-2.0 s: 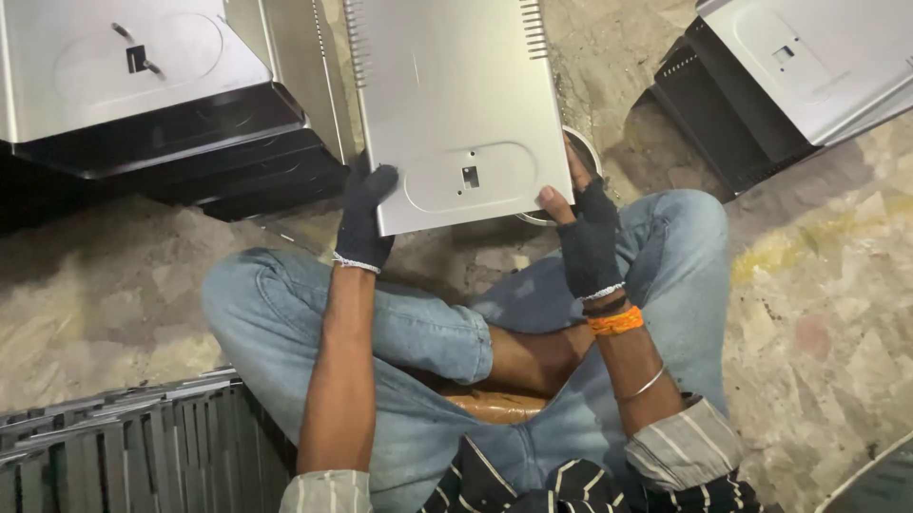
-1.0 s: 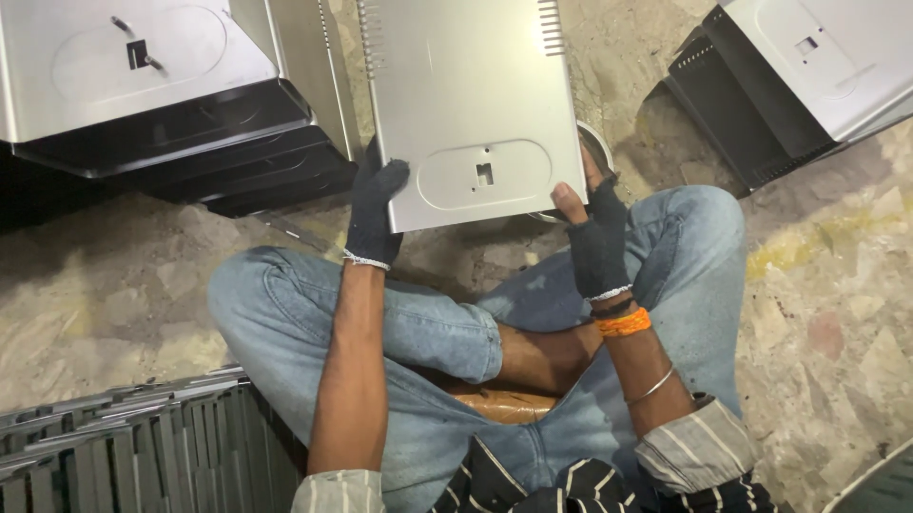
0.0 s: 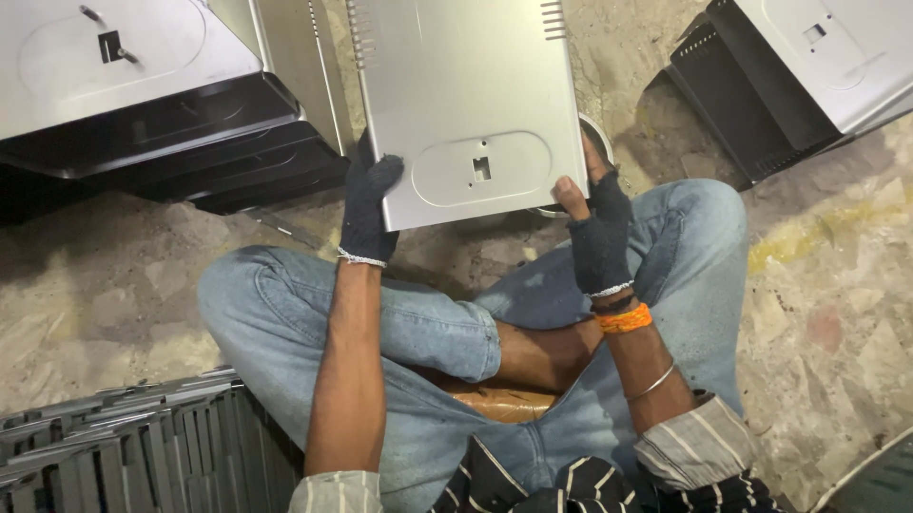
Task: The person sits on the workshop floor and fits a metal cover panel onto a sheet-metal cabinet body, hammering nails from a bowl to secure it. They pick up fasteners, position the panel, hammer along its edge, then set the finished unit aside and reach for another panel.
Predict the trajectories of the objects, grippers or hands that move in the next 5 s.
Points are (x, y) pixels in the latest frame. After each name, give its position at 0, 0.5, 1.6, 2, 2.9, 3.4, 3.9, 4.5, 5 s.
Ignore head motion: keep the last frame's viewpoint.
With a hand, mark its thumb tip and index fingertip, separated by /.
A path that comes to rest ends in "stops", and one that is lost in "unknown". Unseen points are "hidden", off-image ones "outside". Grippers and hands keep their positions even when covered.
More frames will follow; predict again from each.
silver vented metal cover panel: (468, 103) (470, 103) (473, 98) (474, 94) (476, 81) (476, 80) (474, 82) (469, 79) (475, 74)
wooden-handled hammer: hidden hidden hidden hidden hidden (603, 81) (650, 204) (580, 212) (589, 242)
left hand: (395, 166)/(392, 124) (396, 165)/(392, 121) (401, 164)/(398, 123) (402, 159)/(400, 126) (408, 156)/(407, 121) (412, 155)/(411, 122) (411, 154)/(412, 119) (414, 156)/(410, 127) (421, 152)/(414, 119)
right hand: (562, 181)/(579, 135) (567, 182)/(583, 133) (572, 179)/(586, 133) (575, 175)/(586, 128) (627, 112)/(632, 100) (600, 122)/(616, 94) (596, 216)/(613, 199) (566, 233)/(590, 206) (600, 201)/(630, 179)

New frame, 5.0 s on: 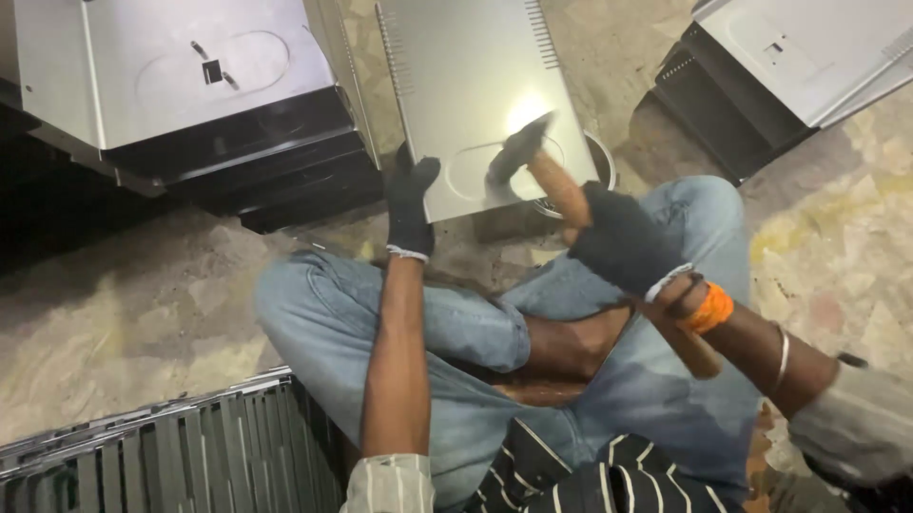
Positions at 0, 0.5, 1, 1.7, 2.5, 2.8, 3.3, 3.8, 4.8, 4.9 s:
silver vented metal cover panel: (479, 94) (489, 102) (478, 96) (492, 104) (493, 98) (492, 101) (493, 99) (524, 51) outside outside
wooden-handled hammer: (592, 228) (683, 153) (601, 201) (607, 200) (645, 175) (655, 133) hidden hidden (555, 121) (555, 121)
left hand: (433, 164)/(426, 136) (439, 167)/(433, 141) (436, 168)/(428, 140) (443, 169)/(438, 142) (445, 165)/(434, 139) (438, 168)/(434, 140) (436, 170)/(431, 143) (468, 139)/(424, 87) (82, 71)/(99, 68) (85, 80)/(95, 73)
right hand: (599, 190)/(623, 169) (591, 210)/(610, 183) (574, 218)/(609, 188) (583, 209)/(608, 186) (619, 190)/(643, 165) (620, 115)/(632, 113) (579, 120)/(577, 121) (595, 135)/(588, 123) outside outside

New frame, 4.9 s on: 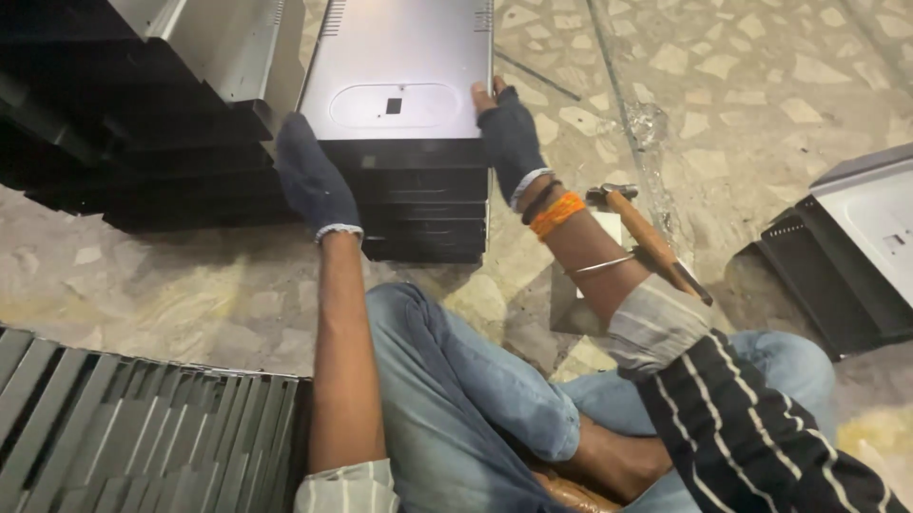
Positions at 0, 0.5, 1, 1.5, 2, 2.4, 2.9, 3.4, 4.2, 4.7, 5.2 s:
silver vented metal cover panel: (401, 64) (398, 111) stops
small metal nail: hidden hidden hidden hidden hidden hidden hidden (628, 261) (578, 276) (587, 280) (587, 280)
left hand: (300, 120)/(303, 114) (557, 245)/(559, 234) (549, 292)/(556, 273) (553, 294)/(554, 273) (549, 296)/(553, 276) (551, 296)/(555, 277) (547, 298)/(551, 278) (549, 296)/(551, 277) (553, 296)/(555, 260) (598, 319)/(567, 246) (606, 313)/(566, 246)
right hand: (479, 86)/(483, 78) (624, 241)/(626, 233) (630, 302)/(640, 290) (618, 289)/(638, 264) (636, 312)/(645, 297) (633, 291)/(639, 272) (639, 292)/(633, 288) (654, 269)/(650, 250) (592, 281)/(586, 278) (603, 270)/(610, 261) (628, 263)/(625, 258)

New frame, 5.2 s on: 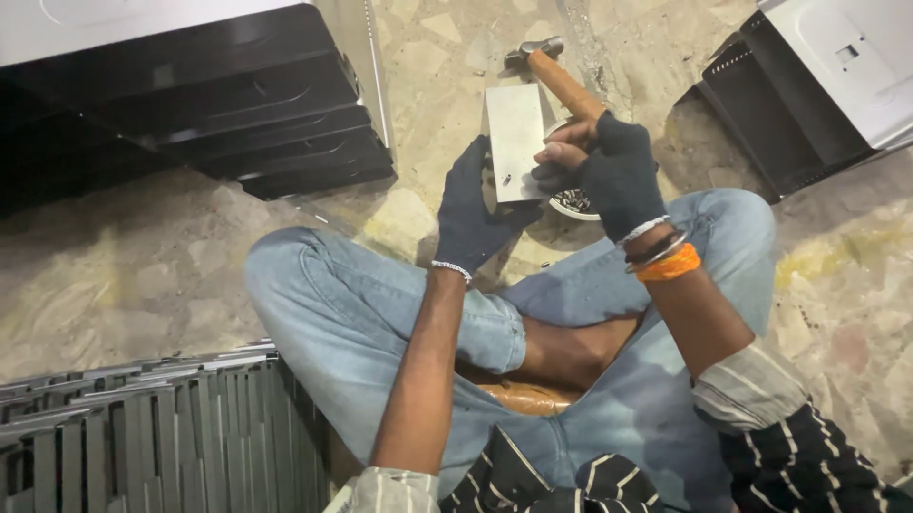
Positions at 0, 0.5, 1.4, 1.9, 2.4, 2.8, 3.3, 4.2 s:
silver vented metal cover panel: (853, 60) (853, 60) outside outside outside outside (612, 80) (553, 113)
small metal nail: (539, 157) (519, 140) (558, 135) (558, 135) (558, 135) (558, 135) hidden hidden
left hand: (538, 211)/(481, 141) (549, 210)/(504, 142) (595, 276)/(587, 276) (794, 206)/(791, 173) (786, 237)/(799, 205) (776, 242)/(803, 249) (530, 132)/(525, 109) (478, 172)/(467, 137)
right hand: (552, 150)/(549, 143) (532, 147)/(522, 126) (883, 119)/(903, 113) outside outside (834, 120)/(825, 77) (715, 128)/(689, 113) (635, 199)/(661, 132)

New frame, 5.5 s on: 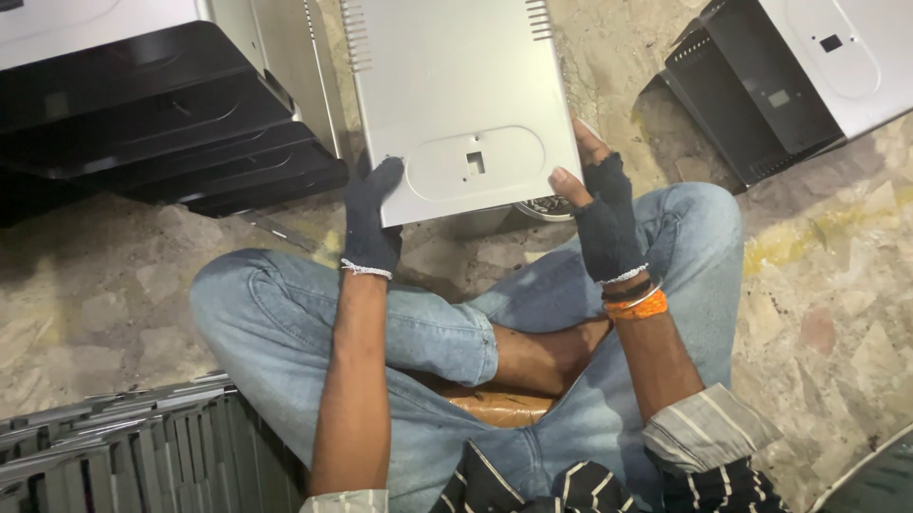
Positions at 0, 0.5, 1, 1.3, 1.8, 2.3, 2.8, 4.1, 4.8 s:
silver vented metal cover panel: (462, 100) (464, 99) (465, 94) (468, 93) (464, 83) (465, 77) (461, 77) (460, 84) (456, 89)
wooden-handled hammer: hidden hidden hidden hidden hidden (588, 108) (634, 155) (577, 214) (561, 237)
right hand: (554, 177)/(567, 122) (560, 177)/(575, 120) (557, 175)/(574, 118) (562, 173)/(580, 120) (608, 119)/(614, 100) (577, 135)/(584, 130) (599, 197)/(604, 199) (558, 248)/(608, 225) (542, 267)/(571, 256)

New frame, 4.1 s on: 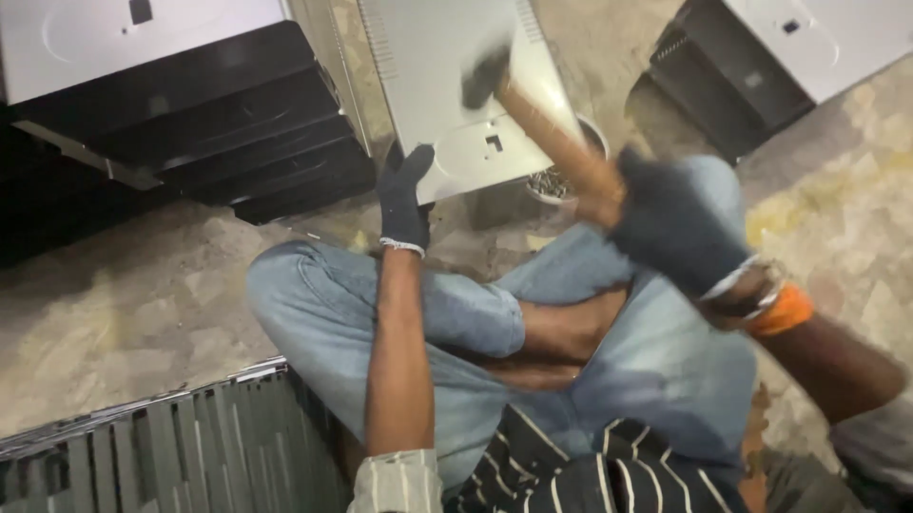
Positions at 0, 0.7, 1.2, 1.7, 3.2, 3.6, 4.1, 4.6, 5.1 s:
silver vented metal cover panel: (468, 83) (464, 87) (472, 85) (466, 81) (481, 77) (481, 70) (532, 4) outside (48, 32)
wooden-handled hammer: (585, 171) (571, 194) (759, 59) (657, 96) hidden hidden (615, 197) stops
left hand: (425, 154)/(418, 131) (426, 158)/(417, 134) (428, 157)/(422, 132) (426, 155)/(420, 129) (433, 161)/(425, 135) (428, 156)/(421, 127) (457, 121)/(438, 89) (330, 52)/outside (142, 229)/(79, 214)
right hand: (569, 211)/(613, 189) (556, 231)/(582, 222) (668, 130)/(679, 116) (612, 145)/(643, 118) (588, 147)/(568, 104) (567, 122)/(562, 118) (652, 98)/outside (275, 182)/(188, 75) (61, 188)/outside

